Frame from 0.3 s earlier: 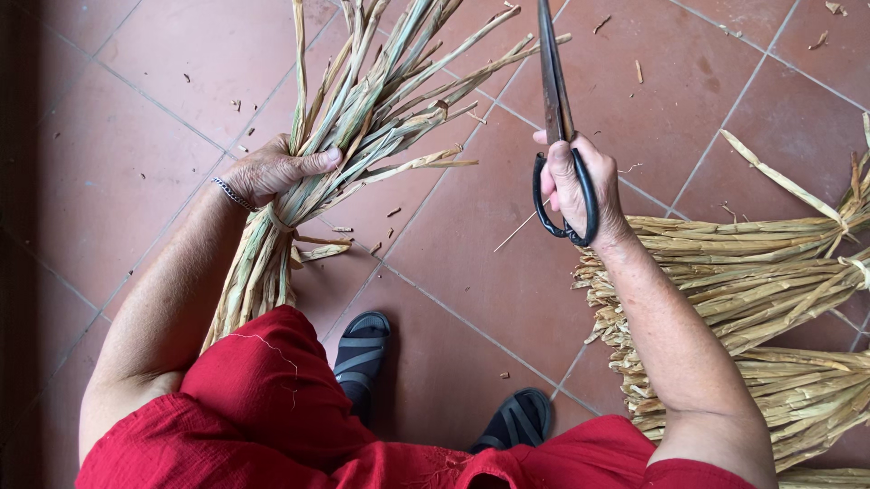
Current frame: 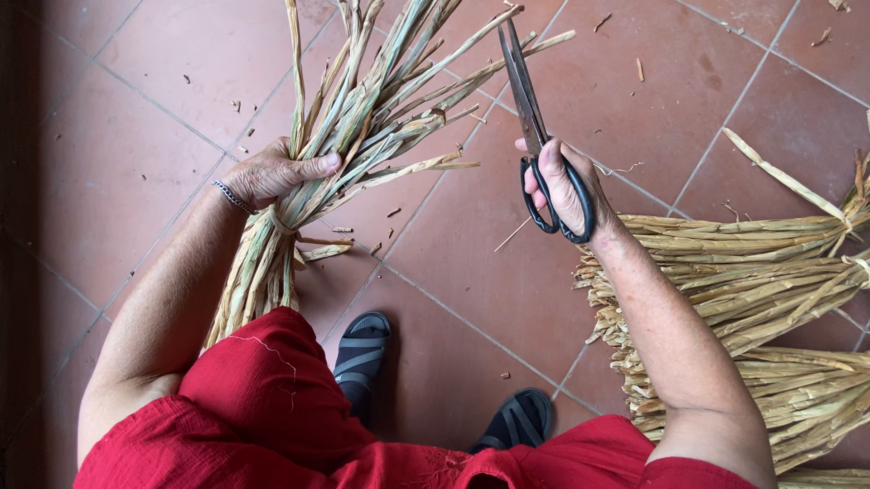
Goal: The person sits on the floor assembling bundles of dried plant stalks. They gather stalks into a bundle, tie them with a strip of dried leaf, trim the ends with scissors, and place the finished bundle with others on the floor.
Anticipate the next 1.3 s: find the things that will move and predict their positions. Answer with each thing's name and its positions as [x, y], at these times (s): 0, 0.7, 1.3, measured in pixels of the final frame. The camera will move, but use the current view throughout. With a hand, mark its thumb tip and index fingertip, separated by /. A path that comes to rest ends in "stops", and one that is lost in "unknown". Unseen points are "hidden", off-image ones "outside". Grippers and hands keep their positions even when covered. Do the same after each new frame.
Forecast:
left hand: [336, 163]/[338, 161] [342, 194]/[345, 175] [343, 199]/[348, 175]
right hand: [550, 142]/[520, 147] [546, 135]/[526, 145] [547, 146]/[537, 154]

